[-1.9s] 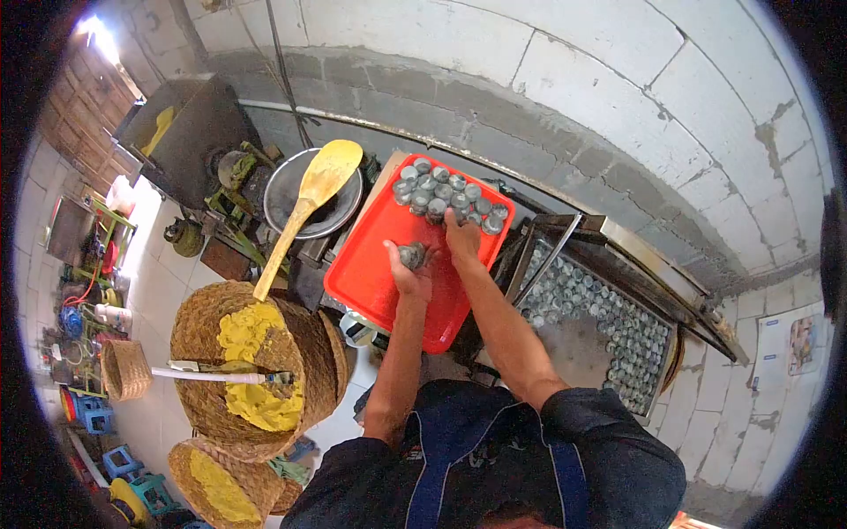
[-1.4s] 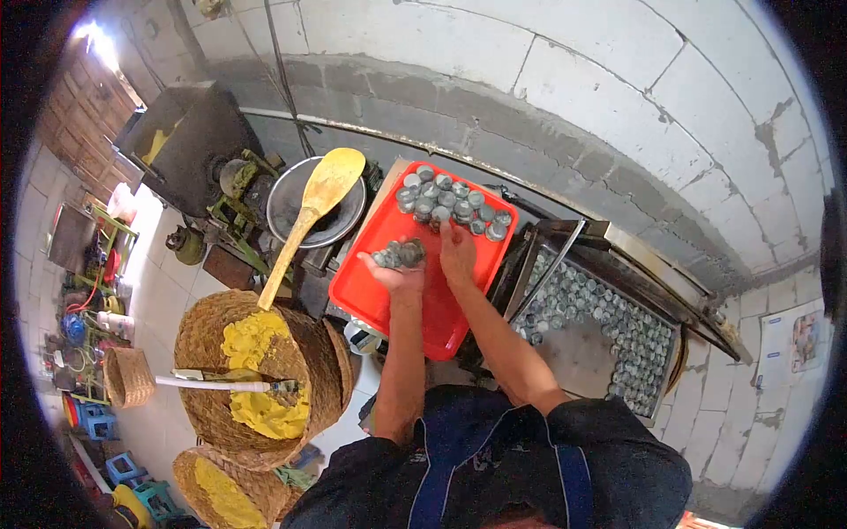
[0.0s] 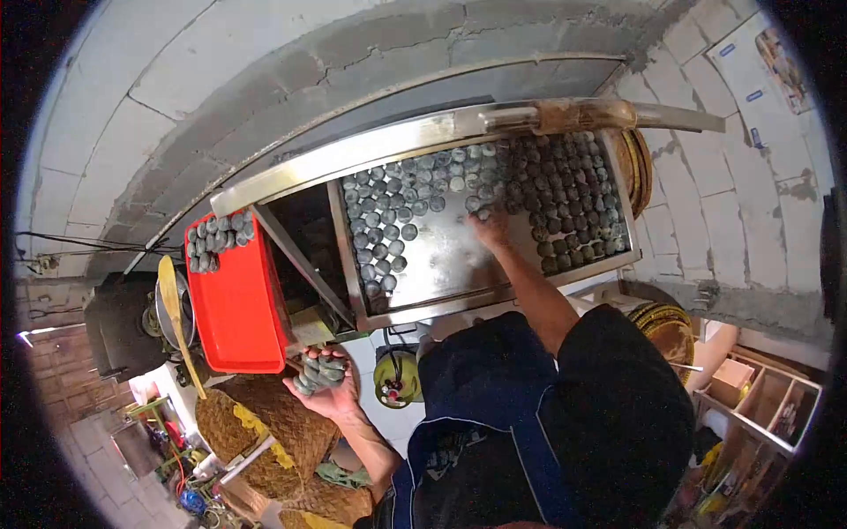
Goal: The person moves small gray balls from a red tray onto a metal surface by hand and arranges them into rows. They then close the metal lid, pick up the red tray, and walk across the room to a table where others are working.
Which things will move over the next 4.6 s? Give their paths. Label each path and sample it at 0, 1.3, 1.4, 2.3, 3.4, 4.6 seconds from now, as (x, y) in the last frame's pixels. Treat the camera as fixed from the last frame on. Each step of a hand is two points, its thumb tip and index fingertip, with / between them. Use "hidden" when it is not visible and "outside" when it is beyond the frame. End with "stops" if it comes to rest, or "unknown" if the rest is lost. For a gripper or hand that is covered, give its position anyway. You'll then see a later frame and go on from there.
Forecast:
handful of gray dough balls: (320, 373) (336, 377) (336, 376) (369, 312) (385, 311) (393, 304)
small stack of gray dough balls: (480, 208) (461, 213) (461, 214) hidden hidden hidden
left hand: (285, 376)/(304, 353) (297, 384)/(318, 354) (296, 382)/(318, 354) (326, 317)/(358, 302) (357, 306)/(387, 296) (370, 299)/(389, 290)
right hand: (470, 212)/(487, 197) (455, 228)/(461, 208) (453, 226)/(458, 207) (416, 242)/(421, 230) (447, 220)/(447, 210) (471, 218)/(475, 204)

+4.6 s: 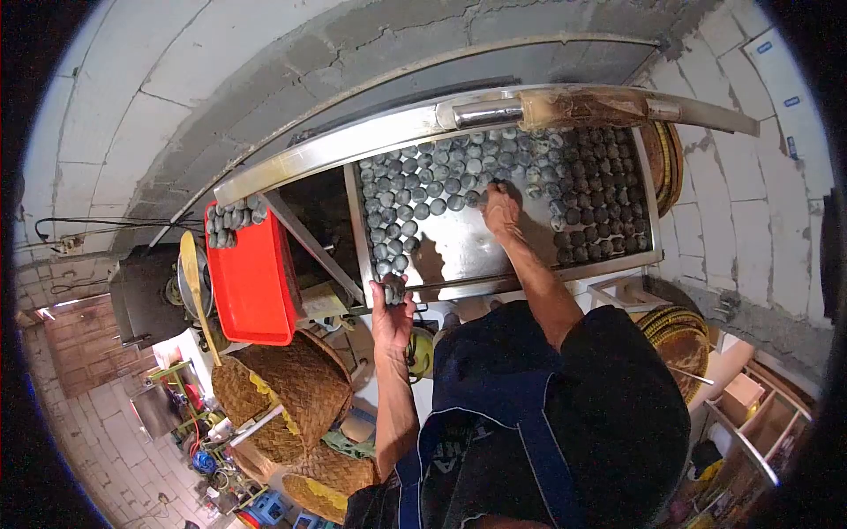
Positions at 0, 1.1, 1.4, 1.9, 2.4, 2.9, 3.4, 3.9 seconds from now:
handful of gray dough balls: (393, 288) (455, 255) (455, 258) (473, 243) (450, 261) (437, 268) (427, 267) (397, 270)
left hand: (370, 283)/(391, 274) (448, 242)/(453, 237) (449, 244)/(450, 242) (469, 231)/(472, 229) (446, 248)/(447, 248) (429, 256)/(431, 254) (421, 256)/(431, 249) (398, 261)/(404, 260)
right hand: (485, 203)/(490, 189) (514, 226)/(519, 218) (515, 216)/(525, 191) (487, 238)/(490, 230) (504, 213)/(507, 191) (467, 228)/(467, 202) (430, 276)/(422, 256) (419, 253)/(425, 245)

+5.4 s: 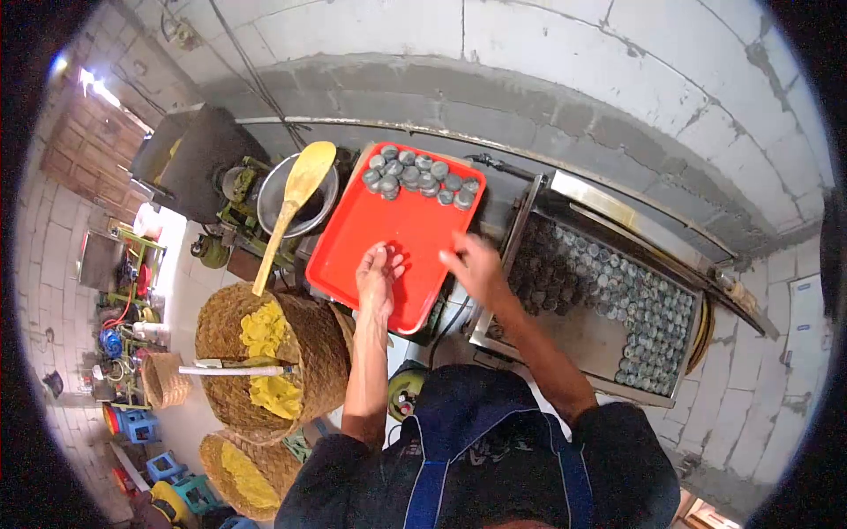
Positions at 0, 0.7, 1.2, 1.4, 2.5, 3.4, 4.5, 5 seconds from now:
handful of gray dough balls: hidden hidden hidden hidden (370, 224) (361, 203) (407, 354) (445, 411)
small stack of gray dough balls: hidden hidden hidden hidden hidden (390, 186) (559, 331) (552, 329)
left hand: (380, 248)/(386, 245) (363, 265)/(370, 261) (355, 271)/(363, 266) (357, 266)/(366, 261) (346, 216)/(368, 211) (331, 211)/(364, 197) (371, 352)/(410, 334) (409, 416)/(444, 394)
right hand: (448, 256)/(457, 242) (450, 189)/(456, 182) (442, 186)/(454, 174) (419, 173)/(433, 172) (365, 220)/(386, 205) (390, 180)/(397, 189) (550, 331)/(562, 326) (548, 339)/(555, 324)

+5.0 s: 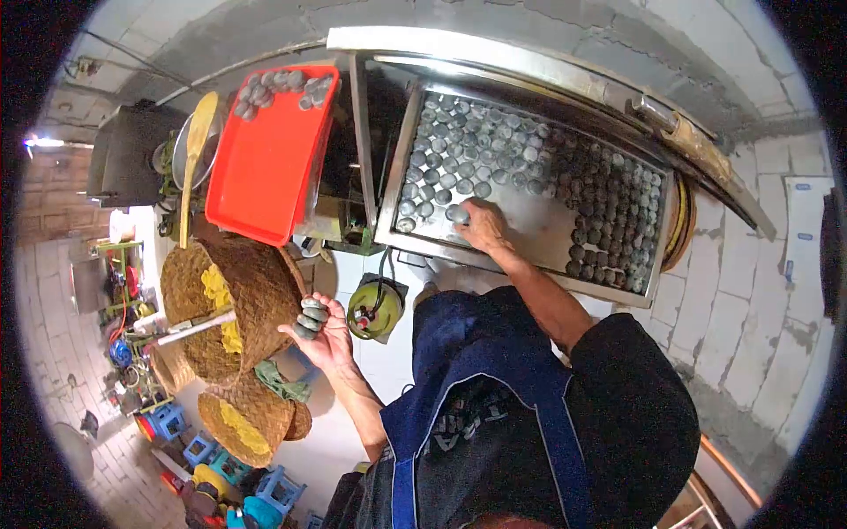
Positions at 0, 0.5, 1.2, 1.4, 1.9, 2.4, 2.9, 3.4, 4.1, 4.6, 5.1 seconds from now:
handful of gray dough balls: (311, 319) (289, 314) (266, 300) (264, 298) (266, 297) (267, 299) (268, 298) (268, 297) (272, 292) (274, 296) (289, 289)
small stack of gray dough balls: (459, 214) (457, 215) (431, 224) (441, 223) (430, 224) (437, 219) (444, 222) (449, 222) (453, 220) (451, 225) hidden
left hand: (276, 327)/(305, 300) (257, 324)/(283, 296) (236, 309)/(261, 281) (234, 306)/(258, 279) (234, 305)/(261, 278) (235, 307)/(263, 281) (236, 306)/(264, 279) (236, 305)/(264, 279) (238, 301)/(268, 276) (241, 302)/(270, 278) (254, 293)/(289, 271)
right hand: (456, 226)/(463, 208) (454, 225)/(458, 205) (429, 235)/(432, 222) (443, 231)/(442, 225) (431, 230)/(431, 227) (432, 225)/(435, 218) (439, 233)/(442, 219) (444, 235)/(448, 224) (445, 228)/(457, 212) (450, 234)/(465, 228) (452, 227)/(466, 219)

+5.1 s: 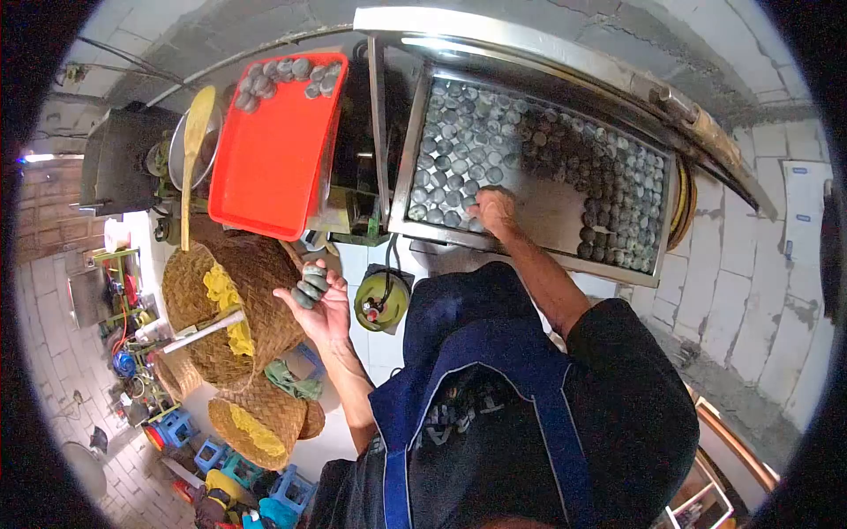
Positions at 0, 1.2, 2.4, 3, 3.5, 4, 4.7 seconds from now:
handful of gray dough balls: (311, 286) (484, 218) (536, 181) (553, 189) hidden hidden hidden
left hand: (272, 292)/(310, 266) (479, 223)/(475, 216) (382, 319)/(389, 321) (391, 323)/(395, 325) (339, 311)/(338, 315) (240, 202)/(228, 200) (238, 177)/(234, 171)
right hand: (468, 213)/(480, 204) (488, 210)/(489, 202) (524, 185)/(534, 172) (545, 193)/(557, 181) (517, 202)/(521, 198) (278, 75)/(293, 66) (276, 69)/(294, 61)

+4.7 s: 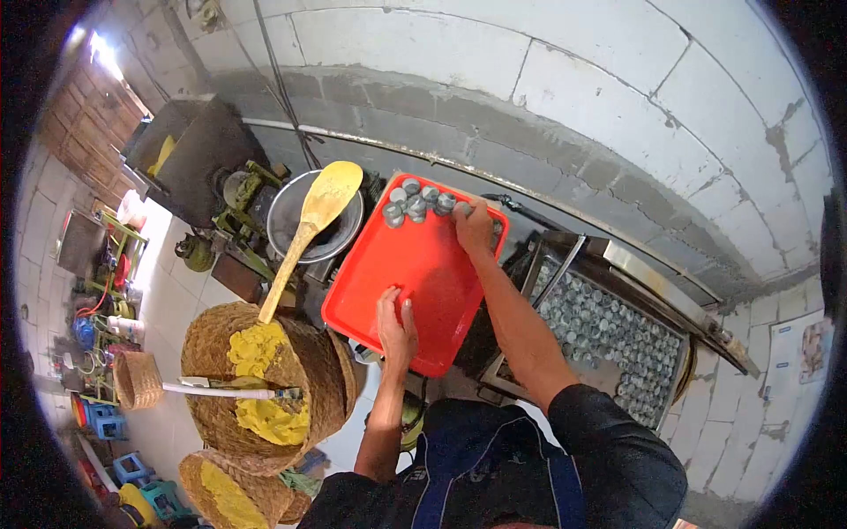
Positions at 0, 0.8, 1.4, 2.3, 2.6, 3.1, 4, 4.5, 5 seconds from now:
handful of gray dough balls: (463, 210) (413, 259) (392, 263) (396, 271) stops
small stack of gray dough balls: hidden (483, 232) (483, 232) (466, 243) (471, 240) (479, 236) (472, 235) (453, 240) (508, 337)
left hand: (406, 302)/(398, 292) (390, 244)/(413, 244) (365, 256)/(395, 253) stops
right hand: (460, 207)/(473, 206) (427, 231)/(441, 225) (414, 246)/(426, 230) (465, 247)/(462, 236) (433, 241)/(433, 230) (476, 224)/(493, 219) (475, 230)/(480, 218) (452, 253)/(455, 232) (511, 315)/(498, 317)

